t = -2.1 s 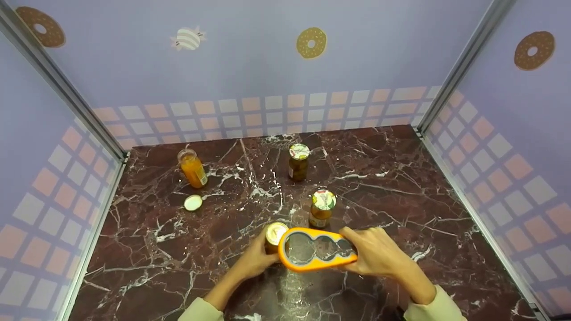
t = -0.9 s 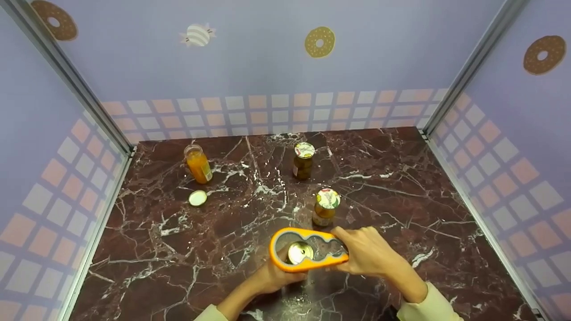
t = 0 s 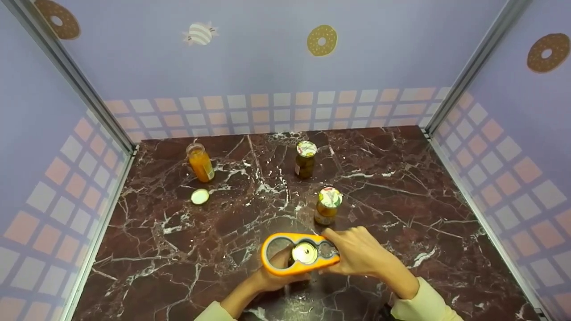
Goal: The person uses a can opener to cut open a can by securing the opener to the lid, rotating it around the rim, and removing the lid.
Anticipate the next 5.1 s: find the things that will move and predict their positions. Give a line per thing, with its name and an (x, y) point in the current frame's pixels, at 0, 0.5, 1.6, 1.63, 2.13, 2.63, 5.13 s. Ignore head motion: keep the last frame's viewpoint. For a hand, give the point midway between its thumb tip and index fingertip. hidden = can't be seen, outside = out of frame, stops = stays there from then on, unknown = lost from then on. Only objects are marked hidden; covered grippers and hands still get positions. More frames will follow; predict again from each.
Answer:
gold bottle lid with white inside: (304, 253) (304, 253) (303, 253) (303, 253) (303, 253) (303, 253) (303, 240)
right hand: (319, 252) (320, 254) (324, 252) (324, 252) (326, 252) (324, 251) (322, 232)

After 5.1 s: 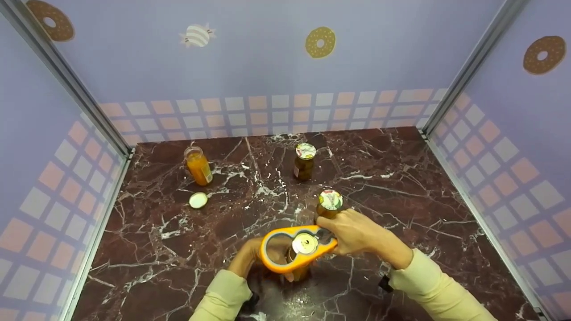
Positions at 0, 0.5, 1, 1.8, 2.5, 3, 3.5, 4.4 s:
orange and grey jar opener: (299, 247) (304, 247) (309, 246) (318, 252) (320, 253) (319, 254) (317, 253) (316, 250)
glass bottle of orange juice: hidden hidden (298, 264) (298, 257) (271, 231) (257, 210) (247, 189) (242, 170)
gold bottle lid with white inside: (304, 243) (310, 243) (315, 242) (324, 249) (326, 252) (325, 252) stops
right hand: (324, 236) (330, 236) (335, 237) (344, 243) (345, 248) (342, 249) (339, 249) (338, 247)

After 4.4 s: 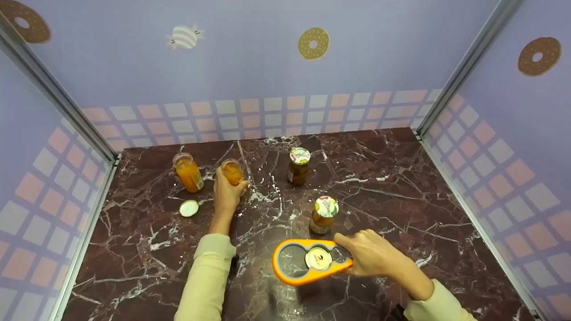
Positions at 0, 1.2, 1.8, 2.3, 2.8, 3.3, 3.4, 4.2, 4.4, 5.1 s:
orange and grey jar opener: (312, 260) (315, 259) (315, 259) (312, 259) (308, 261) (308, 263) (308, 264) (306, 269) (306, 270) (307, 276)
glass bottle of orange juice: (234, 177) (229, 164) stops
gold bottle lid with white inside: (319, 259) (321, 257) (322, 257) (318, 258) (315, 260) (314, 261) (314, 262) (311, 267) (312, 269) (313, 273)
left hand: (234, 170) (229, 161) (229, 160) (219, 162) (222, 178) (260, 211) (269, 221) (296, 260) (298, 263) (302, 267)

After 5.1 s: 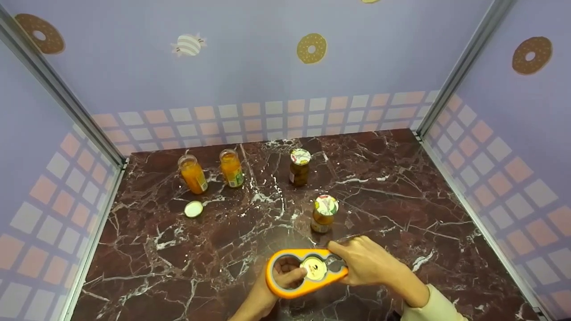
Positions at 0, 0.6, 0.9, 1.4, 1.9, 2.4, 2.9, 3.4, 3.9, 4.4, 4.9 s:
gold bottle lid with white inside: (313, 268) (315, 270) (314, 270) (296, 271) (243, 227) (222, 199) (227, 202) (231, 201) stops
left hand: (302, 262) (303, 263) (304, 264) (285, 264) (236, 221) (219, 197) (222, 199) (226, 200) (232, 202) stops

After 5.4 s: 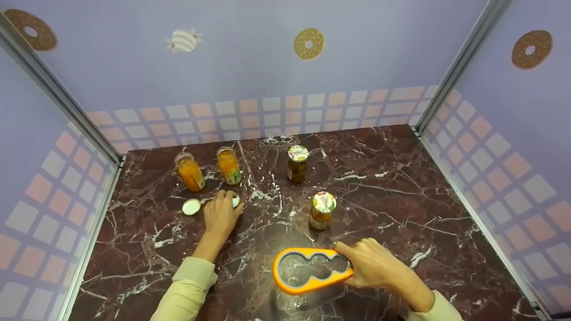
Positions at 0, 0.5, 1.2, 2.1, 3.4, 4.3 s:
glass jar with patterned lid: (321, 211) (321, 211) (321, 211) (322, 211) (315, 215) (289, 230)
left hand: (236, 196) (254, 198) (287, 204) (320, 201) (317, 205) (292, 222)

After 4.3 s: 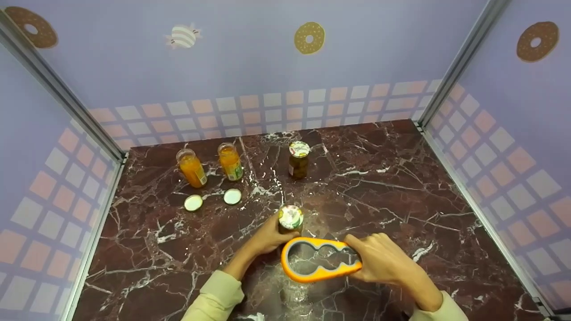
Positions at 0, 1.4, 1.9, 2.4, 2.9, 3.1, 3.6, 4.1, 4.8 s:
orange and grey jar opener: (320, 259) (310, 254) (302, 262) (298, 263) stops
glass jar with patterned lid: (290, 226) (297, 270) stops
left hand: (293, 218) (305, 268) stops
right hand: (345, 257) (335, 251) (324, 258) (320, 261) (322, 260) (325, 252) (321, 249) (318, 245) (319, 243)

